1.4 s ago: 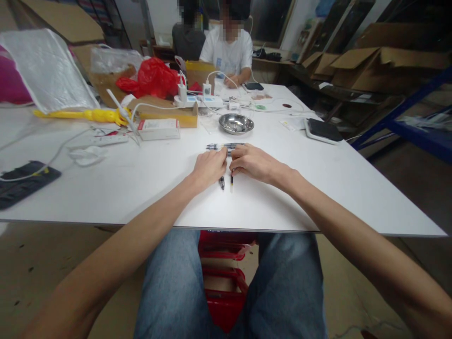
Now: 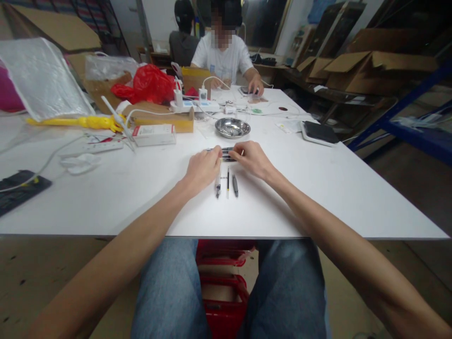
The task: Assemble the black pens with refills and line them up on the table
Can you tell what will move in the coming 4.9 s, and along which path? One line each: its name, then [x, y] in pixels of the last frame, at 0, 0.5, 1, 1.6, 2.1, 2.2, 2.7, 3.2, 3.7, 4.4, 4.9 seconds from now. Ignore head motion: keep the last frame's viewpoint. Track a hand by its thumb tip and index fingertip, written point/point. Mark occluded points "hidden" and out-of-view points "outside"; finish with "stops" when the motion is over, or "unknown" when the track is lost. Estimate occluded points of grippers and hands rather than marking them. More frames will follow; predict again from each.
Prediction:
black pen grip section: [230, 160] [233, 160] [235, 159] [234, 155] [232, 156] [232, 155] [235, 154] stops
right hand: [231, 154]/[233, 160] [223, 179]/[222, 180] [236, 158]/[231, 157] [238, 150]/[234, 152] [229, 150]/[228, 162] [228, 151]/[228, 162] [227, 155]/[226, 155] [226, 153]/[226, 160] [228, 154]/[227, 154] [229, 154]/[228, 153] [226, 153]/[226, 160]

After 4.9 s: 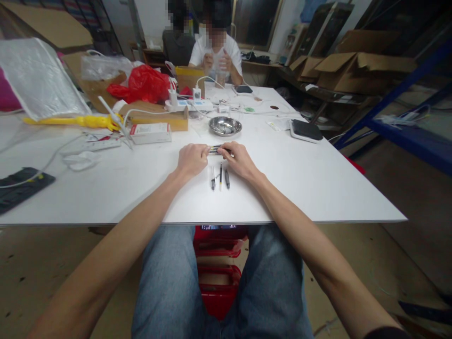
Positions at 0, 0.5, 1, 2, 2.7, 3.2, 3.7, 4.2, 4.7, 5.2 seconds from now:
clear pen barrel with black clip: [210, 149] [210, 149] [211, 149] [210, 149] [208, 148] [203, 146] [196, 142] stops
black pen grip section: [227, 151] [227, 149] [227, 151] [226, 153] [225, 149] [235, 146] [243, 141] [236, 148] [226, 161] [227, 159]
black ink refill: hidden hidden hidden hidden hidden [218, 144] [210, 139] stops
left hand: [208, 148]/[206, 157] [208, 148]/[207, 157] [208, 149]/[207, 157] [207, 149]/[205, 155] [212, 148]/[211, 148] [209, 145]/[209, 147] [203, 141]/[204, 144] stops
right hand: [218, 150]/[218, 156] [218, 151]/[216, 152] [219, 148]/[220, 157] [218, 151]/[215, 154] [226, 151]/[217, 149] [230, 144]/[228, 147] [233, 136]/[234, 142] [224, 143]/[231, 156] [216, 167]/[214, 170] [213, 167]/[217, 168]

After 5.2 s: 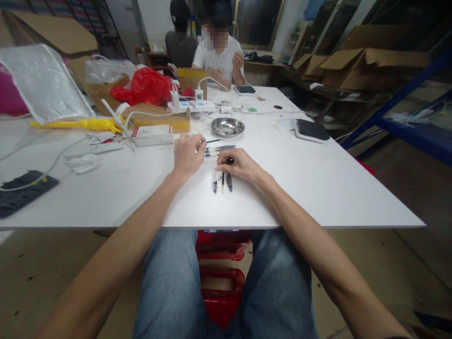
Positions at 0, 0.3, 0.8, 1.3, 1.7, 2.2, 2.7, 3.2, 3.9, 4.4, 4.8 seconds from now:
clear pen barrel with black clip: [198, 143] [199, 143] [199, 144] [201, 147] [205, 149] [212, 156] [204, 172] [208, 180] stops
black pen grip section: [230, 161] [230, 161] [230, 162] [236, 158] [240, 162] [231, 178] stops
black ink refill: [211, 141] [211, 141] [212, 141] [213, 144] [217, 141] [224, 146] [220, 151] [220, 177] stops
left hand: [204, 144]/[206, 147] [204, 145]/[206, 148] [204, 145]/[206, 148] [207, 146]/[207, 150] [212, 146]/[213, 150] [222, 152]/[221, 156] [207, 158]/[210, 156] [207, 163]/[208, 163] [208, 154]/[208, 158] [209, 149]/[210, 150] [208, 148]/[208, 152]
right hand: [216, 169]/[220, 170] [217, 164]/[216, 169] [219, 169]/[218, 171] [224, 163]/[225, 167] [236, 166]/[234, 168] [229, 137]/[228, 142] [220, 158]/[220, 145] [220, 164]/[216, 160] [227, 154]/[223, 155] [232, 152]/[230, 153] [229, 142]/[232, 157]

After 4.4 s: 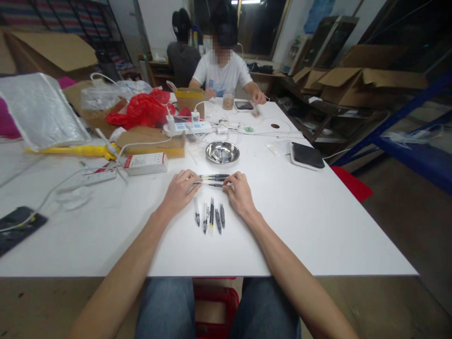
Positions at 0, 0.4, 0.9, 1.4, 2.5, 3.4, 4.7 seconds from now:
left hand: [202, 184]/[204, 183] [201, 185]/[201, 186] [206, 187]/[207, 186] [196, 187]/[199, 191] [197, 187]/[199, 192] [196, 185]/[198, 192] [207, 190]/[206, 190]
right hand: [226, 185]/[224, 185] [222, 180]/[225, 193] [228, 177]/[232, 196] [218, 190]/[221, 191] [211, 192]/[213, 192] [216, 190]/[213, 190] [213, 193]/[212, 193]

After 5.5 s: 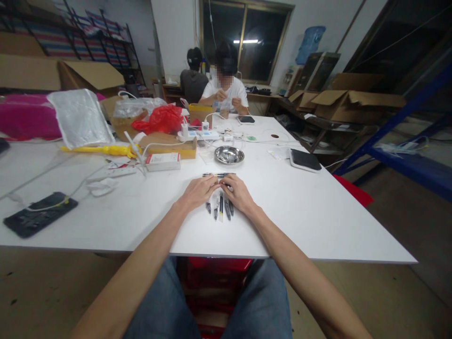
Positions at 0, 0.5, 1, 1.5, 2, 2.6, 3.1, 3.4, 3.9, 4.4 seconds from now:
clear pen barrel with black clip: [212, 182] [201, 179] [199, 178] [202, 180] [199, 179] [207, 187] [210, 189] [206, 186] stops
black pen grip section: [227, 184] [238, 184] [231, 187] [232, 184] [231, 189] [232, 193] [233, 189] [230, 192] [228, 195] [237, 188]
black ink refill: hidden [212, 180] [210, 176] [214, 180] [211, 174] [225, 180] [226, 185] [223, 179] stops
left hand: [218, 185]/[216, 187] [204, 178]/[203, 184] [202, 176]/[204, 182] [204, 177]/[205, 183] [203, 175]/[204, 183] [216, 181]/[212, 192] [218, 185]/[215, 197] [214, 181]/[213, 192] stops
right hand: [219, 184]/[218, 187] [232, 183]/[230, 187] [221, 186]/[228, 195] [226, 179]/[232, 190] [221, 187]/[219, 191] [220, 195]/[219, 197] [223, 190]/[220, 192] [222, 195]/[217, 198] [215, 200]/[214, 200] [233, 190]/[230, 189]

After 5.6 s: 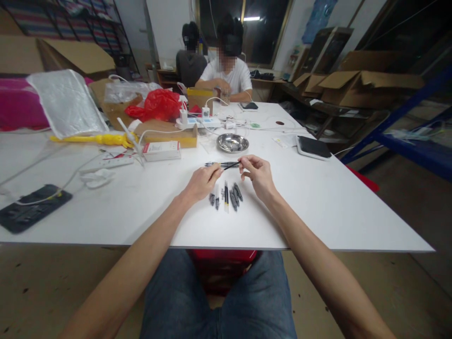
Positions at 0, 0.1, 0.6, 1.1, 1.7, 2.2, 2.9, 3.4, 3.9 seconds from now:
clear pen barrel with black clip: [213, 174] [213, 172] [209, 170] [209, 175] [209, 193] stops
black ink refill: [230, 167] [243, 165] [235, 181] [231, 195] stops
left hand: [222, 170]/[218, 178] [219, 167]/[218, 175] [213, 166]/[216, 166] [210, 174]/[214, 174] [210, 175]/[216, 174] [220, 159]/[226, 159] [221, 164]/[219, 167] [218, 165]/[216, 174] [217, 165]/[213, 175]
right hand: [243, 158]/[241, 162] [248, 153]/[247, 161] [233, 167]/[238, 175] [230, 180]/[229, 182] [234, 167]/[233, 166] [233, 170]/[231, 169] [235, 161]/[233, 172] [233, 163]/[231, 171] [230, 169]/[227, 167]

